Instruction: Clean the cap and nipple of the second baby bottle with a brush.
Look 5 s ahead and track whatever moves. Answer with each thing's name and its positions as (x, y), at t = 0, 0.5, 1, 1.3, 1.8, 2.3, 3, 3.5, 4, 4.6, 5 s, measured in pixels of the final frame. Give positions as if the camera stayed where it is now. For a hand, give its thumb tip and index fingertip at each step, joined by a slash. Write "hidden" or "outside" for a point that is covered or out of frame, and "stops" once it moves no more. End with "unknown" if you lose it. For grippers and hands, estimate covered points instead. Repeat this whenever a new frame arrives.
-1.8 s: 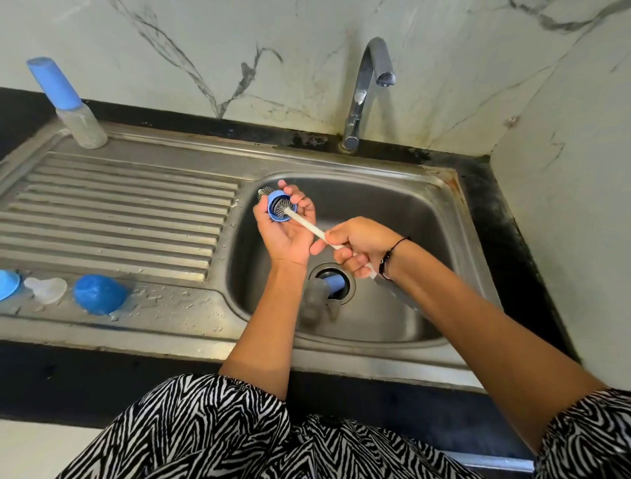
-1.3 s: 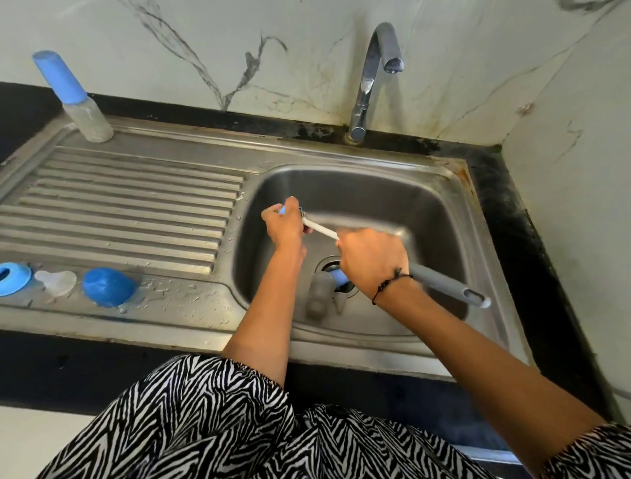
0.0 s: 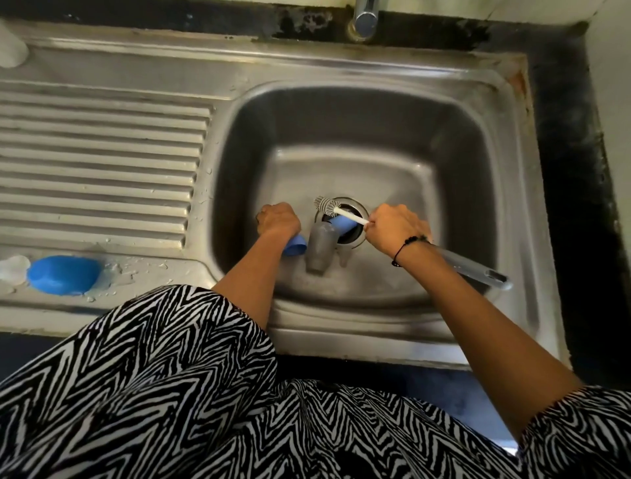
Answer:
white and grey bottle brush: (409, 243) (426, 244) (434, 249) (438, 243) (439, 229) (443, 231) (443, 211) (441, 224) (389, 233) (400, 234) (419, 226)
clear bottle nipple: (343, 256) hidden hidden hidden (332, 186) (300, 177) (282, 174) (303, 166) (270, 153) (267, 152) (289, 157)
left hand: (293, 224)/(281, 218) (349, 229)/(352, 213) (351, 235)/(349, 230) (364, 214)/(365, 215) (333, 171)/(337, 178) (297, 162)/(312, 166) (300, 148)/(306, 160) (306, 138)/(317, 152) (291, 137)/(286, 139) (279, 125)/(286, 128) (293, 124)/(299, 136)
right hand: (377, 220)/(375, 222) (395, 221)/(389, 222) (404, 225)/(400, 225) (405, 218)/(401, 220) (408, 199)/(411, 223) (399, 213)/(391, 208) (377, 201)/(380, 195) (388, 200)/(387, 205) (362, 207)/(344, 223) (356, 200)/(349, 212) (372, 198)/(365, 206)

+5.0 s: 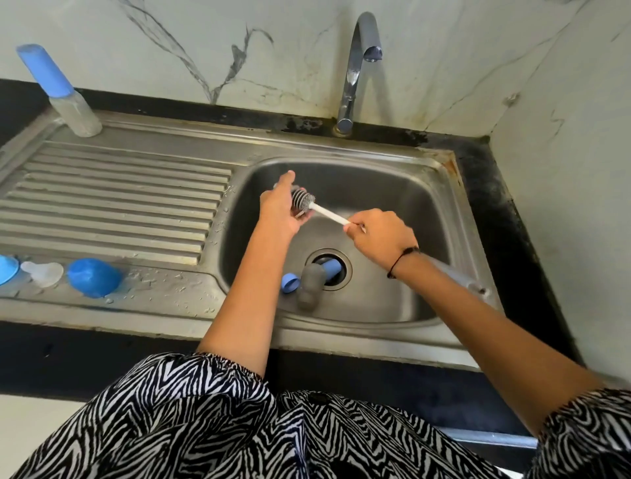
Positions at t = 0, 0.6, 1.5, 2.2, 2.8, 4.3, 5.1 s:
white and grey bottle brush: (386, 244) (365, 251) (384, 233) (366, 255) (376, 258) (392, 263) (390, 251)
clear bottle nipple: (292, 194) (276, 180) (275, 186) (283, 188) (277, 226) hidden hidden
tall blue bottle cap: (331, 268) (331, 268) (331, 268) (331, 268) (331, 268) (339, 249) (308, 208)
left hand: (295, 174)/(299, 183) (273, 162)/(282, 163) (272, 176)/(282, 178) (275, 179)/(287, 181) (271, 219)/(275, 225) (340, 251)/(330, 253) (311, 200)/(313, 204)
right hand: (351, 222)/(347, 231) (336, 226)/(321, 245) (355, 221)/(346, 202) (337, 230)/(321, 248) (345, 238)/(348, 243) (367, 240)/(371, 247) (348, 227)/(349, 236)

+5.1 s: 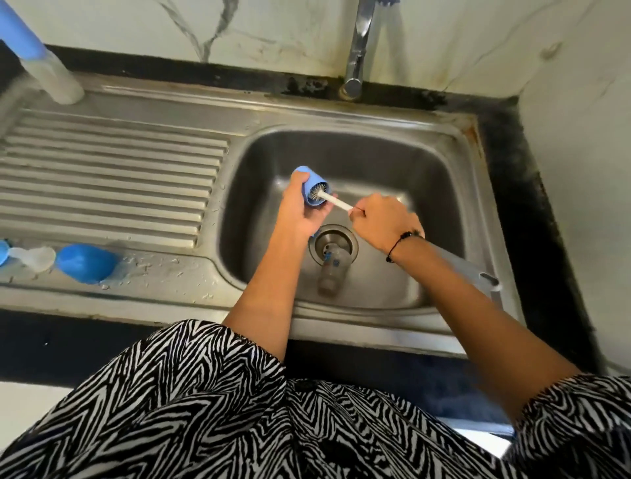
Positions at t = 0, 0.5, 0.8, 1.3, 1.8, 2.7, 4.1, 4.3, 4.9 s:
white and grey bottle brush: (399, 233) (390, 236) (381, 241) (390, 232) (393, 229) (401, 229) (391, 236) (392, 253) (394, 249)
tall blue bottle cap: (311, 185) (296, 177) (282, 176) (282, 171) (305, 153) (291, 167) (295, 167) (298, 183) (302, 178)
left hand: (314, 175)/(317, 180) (284, 165)/(287, 160) (286, 154)/(289, 157) (288, 149)/(290, 156) (304, 148)/(305, 145) (287, 137)/(293, 147) (295, 153)/(302, 157) (301, 163)/(306, 170) (308, 160)/(313, 169)
right hand: (355, 207)/(355, 216) (338, 216)/(346, 224) (336, 214)/(339, 232) (340, 205)/(344, 220) (352, 197)/(355, 210) (347, 202)/(355, 211) (345, 207)/(356, 229) (347, 228)/(353, 245) (348, 223)/(350, 237)

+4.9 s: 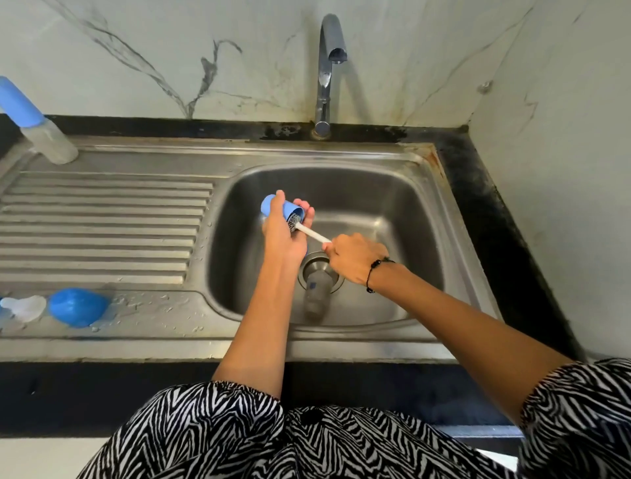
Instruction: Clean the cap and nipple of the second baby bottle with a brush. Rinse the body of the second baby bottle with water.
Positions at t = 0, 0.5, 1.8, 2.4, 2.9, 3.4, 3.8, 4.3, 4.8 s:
white and grey bottle brush: (373, 265) (360, 268) (378, 279) (376, 280) (400, 254) (509, 250) (520, 275) (512, 274) (530, 253)
tall blue bottle cap: (283, 209) (270, 214) (295, 263) (302, 265) stops
left hand: (286, 192)/(292, 200) (250, 200)/(276, 195) (304, 271)/(280, 266) (302, 264)/(283, 263) (323, 230)/(323, 224) (457, 216)/(465, 215) (486, 222)/(492, 229) (473, 223)/(479, 217) (358, 208)/(364, 203)
right hand: (327, 245)/(331, 258) (314, 244)/(327, 264) (341, 252)/(350, 261) (345, 254)/(351, 259) (381, 236)/(381, 232) (512, 238)/(506, 222) (532, 260)/(518, 264) (503, 279)/(510, 269) (397, 211)/(397, 195)

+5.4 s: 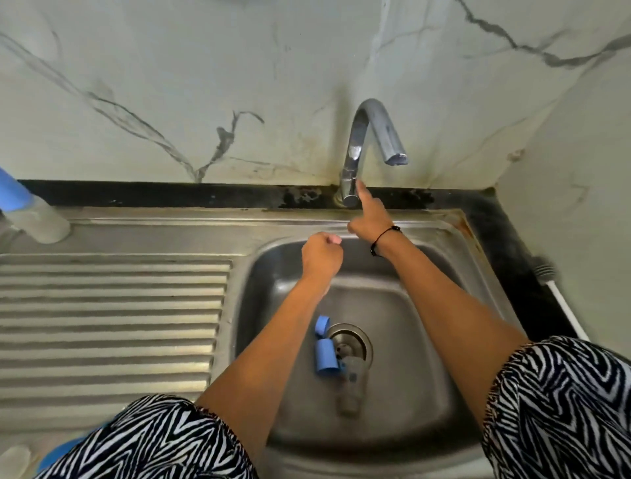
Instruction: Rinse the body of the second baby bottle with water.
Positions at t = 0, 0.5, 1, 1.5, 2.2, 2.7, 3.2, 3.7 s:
clear baby bottle body: (351, 385) (351, 385) (351, 385) (356, 380) (364, 247) (363, 228) (359, 236) (368, 216)
left hand: (330, 244)/(339, 241) (330, 243)/(336, 241) (335, 337)/(335, 339) (351, 358)/(353, 360) (357, 222)/(369, 230) (369, 216)/(350, 209) (357, 192)/(375, 213) (359, 185)/(372, 205)
right hand: (353, 225)/(358, 177) (360, 234)/(331, 189) (346, 338)/(341, 339) (346, 370)/(353, 355) (358, 242)/(363, 252) (365, 218)/(354, 230) (373, 217)/(356, 247) (378, 194)/(364, 224)

